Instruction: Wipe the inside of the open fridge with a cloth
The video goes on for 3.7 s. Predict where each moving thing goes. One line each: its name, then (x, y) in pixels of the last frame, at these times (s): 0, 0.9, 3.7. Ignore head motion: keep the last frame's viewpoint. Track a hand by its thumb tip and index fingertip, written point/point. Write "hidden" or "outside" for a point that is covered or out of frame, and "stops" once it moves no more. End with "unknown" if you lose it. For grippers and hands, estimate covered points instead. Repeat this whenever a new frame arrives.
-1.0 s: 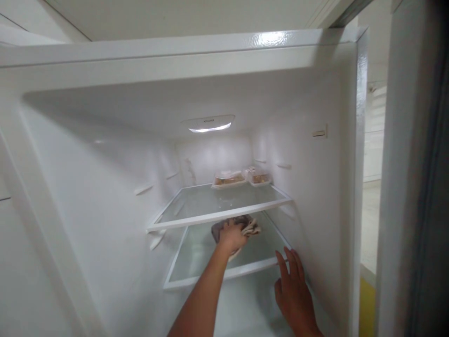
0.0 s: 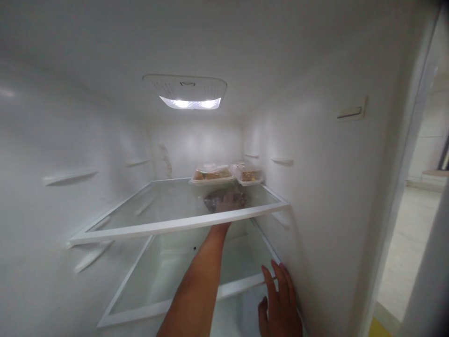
gray-brown cloth with beige trim: (225, 200) (210, 224) (256, 204)
left hand: (237, 206)/(239, 199) (207, 234)/(219, 224) (145, 335)/(152, 304)
right hand: (270, 297)/(262, 268) (272, 304)/(262, 270) (244, 212)/(240, 204)

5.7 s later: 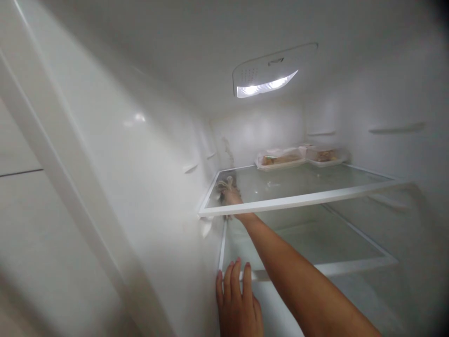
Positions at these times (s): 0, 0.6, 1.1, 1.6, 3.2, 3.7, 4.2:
gray-brown cloth with beige trim: hidden (209, 244) (217, 225) (222, 210) (228, 224) (343, 195) hidden

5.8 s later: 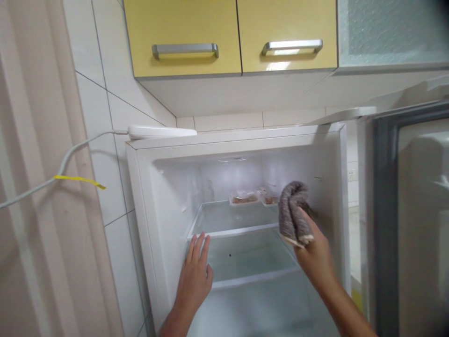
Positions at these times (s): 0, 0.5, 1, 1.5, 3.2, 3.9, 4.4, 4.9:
gray-brown cloth with beige trim: hidden (233, 222) (229, 219) (273, 218) (214, 209) (213, 232) (216, 223) (204, 211)
left hand: (204, 264)/(209, 237) (205, 259)/(206, 235) (202, 264)/(207, 237) (204, 263)/(206, 237) (229, 211)/(221, 206) (219, 263)/(219, 220) (226, 248)/(222, 215) (215, 217)/(218, 215)

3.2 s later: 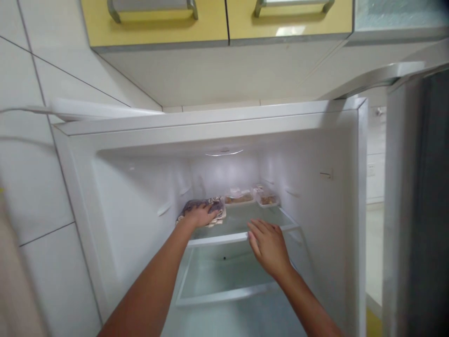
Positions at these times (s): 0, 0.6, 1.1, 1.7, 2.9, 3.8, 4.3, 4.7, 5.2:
gray-brown cloth with beige trim: (202, 211) (198, 239) (202, 228) (181, 216) (183, 191) (171, 208) (179, 191) (183, 181) (185, 181)
left hand: (219, 213)/(212, 207) (202, 279)/(206, 224) (212, 259)/(211, 218) (194, 225)/(200, 220) (201, 205)/(201, 201) (185, 222)/(185, 225) unknown

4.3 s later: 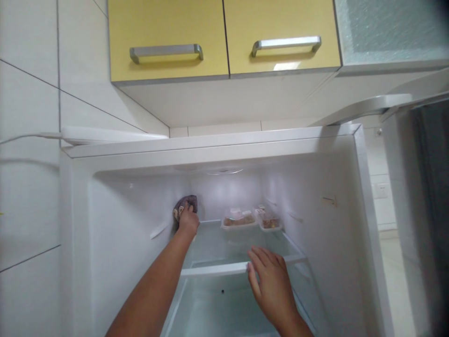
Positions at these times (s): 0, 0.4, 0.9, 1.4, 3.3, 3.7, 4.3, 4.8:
gray-brown cloth with beige trim: (177, 211) (183, 199) (185, 199) hidden (208, 217) (263, 229) (282, 188) (268, 185)
right hand: (252, 265)/(246, 255) (252, 265)/(246, 255) (252, 265)/(246, 255) (252, 265)/(246, 254) (247, 256)/(247, 244) (262, 224)/(266, 219) (273, 199)/(271, 195) (259, 193)/(259, 188)

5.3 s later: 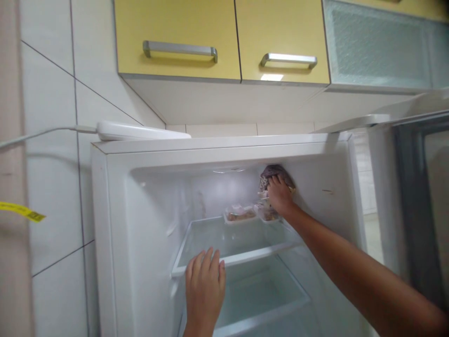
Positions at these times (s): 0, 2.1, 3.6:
gray-brown cloth with beige trim: (276, 183) (289, 202) (278, 188)
right hand: (270, 190)/(268, 187) (277, 214)/(277, 212) (309, 171)/(299, 169)

